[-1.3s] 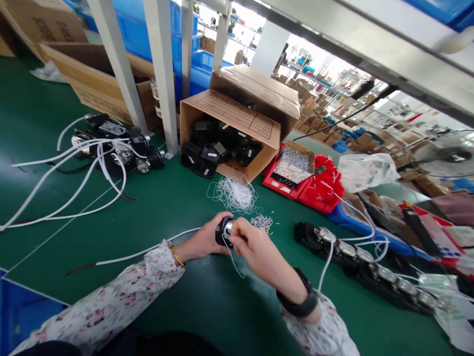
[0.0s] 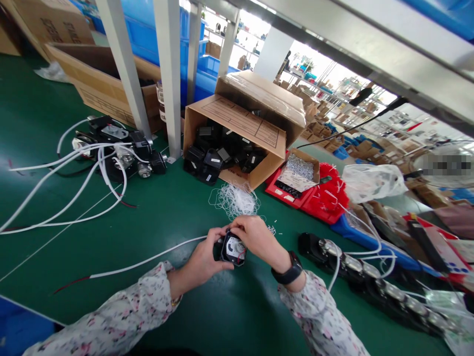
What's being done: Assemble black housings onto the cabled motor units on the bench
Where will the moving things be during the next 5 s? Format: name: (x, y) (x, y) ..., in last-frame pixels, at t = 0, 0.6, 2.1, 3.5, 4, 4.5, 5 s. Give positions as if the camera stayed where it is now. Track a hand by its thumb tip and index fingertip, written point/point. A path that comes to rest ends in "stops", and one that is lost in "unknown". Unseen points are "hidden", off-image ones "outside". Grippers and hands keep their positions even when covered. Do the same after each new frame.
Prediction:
motor unit with white cable: (233, 248) (234, 248) (236, 249) (237, 240) (237, 240) (236, 244) (235, 248)
left hand: (233, 267)/(226, 235) (231, 269)/(229, 228) (231, 264)/(235, 229) (228, 243)/(237, 219) (232, 251)/(236, 220) (236, 262)/(238, 224) (231, 265)/(235, 225)
right hand: (232, 228)/(230, 234) (235, 229)/(238, 229) (251, 246)/(239, 234) (247, 252)/(249, 229) (243, 258)/(248, 230) (238, 265)/(248, 231) (248, 233)/(245, 234)

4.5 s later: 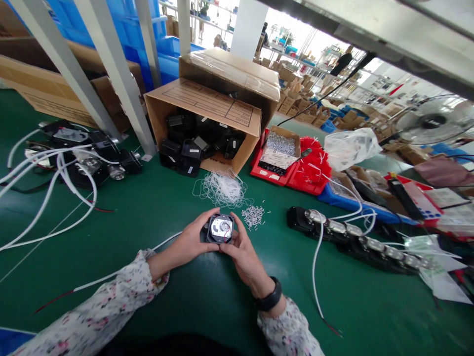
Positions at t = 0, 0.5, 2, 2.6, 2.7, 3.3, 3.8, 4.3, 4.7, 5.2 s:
motor unit with white cable: (220, 229) (219, 233) (220, 231) (207, 232) (206, 232) (214, 227) (213, 228) (220, 235) (240, 245) (241, 246)
black square housing: (190, 166) (190, 166) (190, 166) (223, 232) (221, 229) (223, 218) (221, 221) (219, 246) (240, 255) (240, 255)
left hand: (221, 246)/(220, 210) (217, 249)/(217, 211) (216, 246)/(217, 213) (219, 250)/(215, 211) (220, 250)/(211, 205) (219, 218)/(224, 204) (226, 211)/(224, 220) (221, 254)/(218, 229) (233, 265)/(238, 237) (245, 213)/(243, 211)
right hand: (222, 248)/(233, 215) (231, 217)/(229, 218) (288, 260)/(290, 252) (216, 253)/(224, 211) (210, 250)/(216, 209) (232, 226)/(226, 228) (228, 227)/(226, 226) (236, 252)/(225, 247) (270, 234)/(268, 226) (268, 225)/(267, 225)

